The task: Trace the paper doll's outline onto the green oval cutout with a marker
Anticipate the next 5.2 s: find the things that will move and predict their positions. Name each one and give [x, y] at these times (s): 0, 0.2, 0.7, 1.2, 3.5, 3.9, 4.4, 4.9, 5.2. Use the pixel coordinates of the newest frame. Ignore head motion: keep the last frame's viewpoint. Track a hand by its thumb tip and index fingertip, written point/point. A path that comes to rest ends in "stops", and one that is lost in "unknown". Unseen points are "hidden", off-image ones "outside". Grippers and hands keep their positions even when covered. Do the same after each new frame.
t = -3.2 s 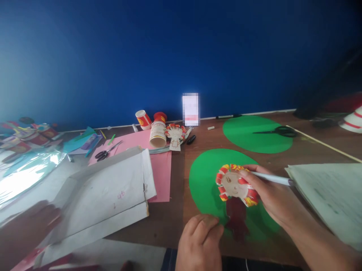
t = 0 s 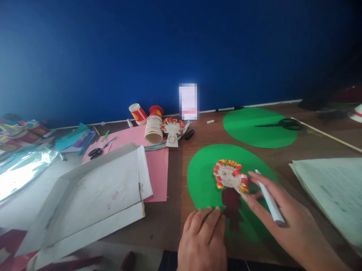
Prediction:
white marker: [269, 199] [269, 200] [269, 198] [262, 189] [276, 223] [261, 214] [253, 208] stops
left hand: [226, 231]/[227, 216] [226, 232]/[228, 217] [226, 232]/[229, 219] [225, 232]/[228, 219] [238, 214]/[235, 200] [238, 213]/[236, 199] stops
right hand: [246, 195]/[248, 176] [246, 195]/[248, 177] [244, 193]/[248, 180] [241, 181]/[249, 178] [255, 213]/[252, 205] [243, 201]/[238, 198] [237, 197]/[233, 196] stops

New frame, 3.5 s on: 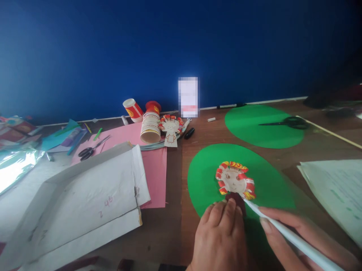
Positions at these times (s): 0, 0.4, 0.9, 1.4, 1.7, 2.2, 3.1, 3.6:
white marker: [290, 236] [272, 227] [263, 219] stops
right hand: [264, 223]/[260, 213] [251, 210]/[245, 206] [244, 205]/[239, 203] [246, 206]/[240, 203] [244, 205]/[240, 204] stops

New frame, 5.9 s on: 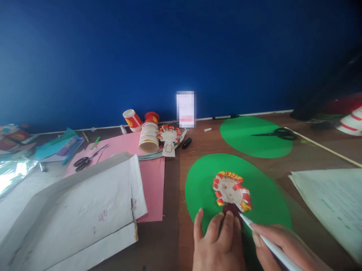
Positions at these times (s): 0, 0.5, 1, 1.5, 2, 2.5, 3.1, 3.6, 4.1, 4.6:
white marker: hidden hidden [270, 245] [272, 243] [269, 244] [275, 243] [273, 236] [277, 236] [282, 239] [285, 243]

